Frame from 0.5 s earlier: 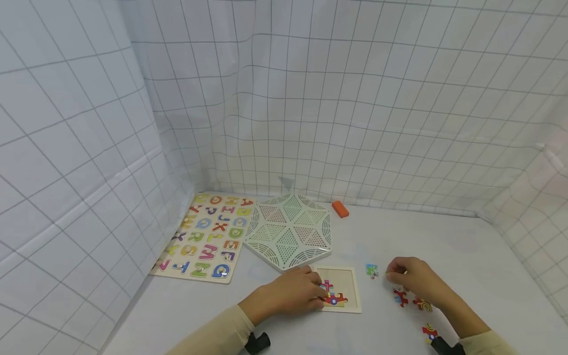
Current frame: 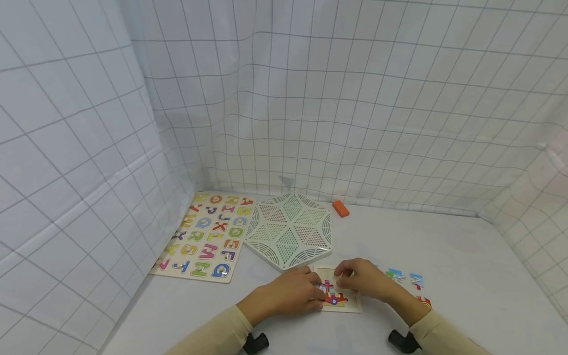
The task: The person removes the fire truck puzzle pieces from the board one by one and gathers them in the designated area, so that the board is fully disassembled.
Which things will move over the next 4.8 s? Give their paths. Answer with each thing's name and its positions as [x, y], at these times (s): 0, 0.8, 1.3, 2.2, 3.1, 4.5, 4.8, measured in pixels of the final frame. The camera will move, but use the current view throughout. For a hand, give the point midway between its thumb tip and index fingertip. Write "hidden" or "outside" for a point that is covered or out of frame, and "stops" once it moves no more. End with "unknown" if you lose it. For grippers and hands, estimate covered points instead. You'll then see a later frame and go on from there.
white and pink puzzle piece: [327, 285] [325, 286] [326, 285] [377, 290] hidden [379, 290] [379, 290]
red puzzle piece with blue wheel: [336, 299] [336, 299] [336, 299] [336, 299] [335, 299] [369, 273] [391, 290]
right hand: [327, 280] [317, 286] [323, 282] [370, 285] [329, 294] [364, 271] [386, 286]

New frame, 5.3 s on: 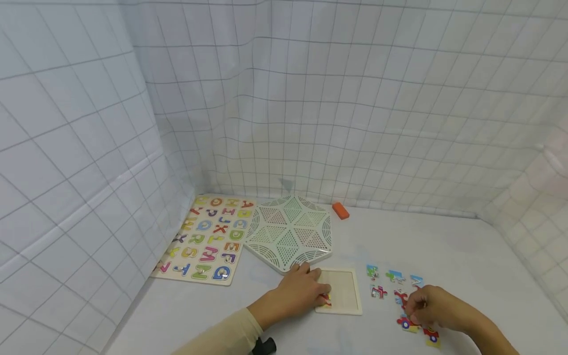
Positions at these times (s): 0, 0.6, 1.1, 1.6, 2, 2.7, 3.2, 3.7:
red and yellow corner puzzle piece: [327, 302] [327, 302] [327, 302] [326, 301] [326, 297] [356, 293] [378, 314] [377, 317]
right hand: [401, 317] [374, 299] [327, 298] [320, 300] [322, 295] [351, 290] [374, 309] [370, 312]

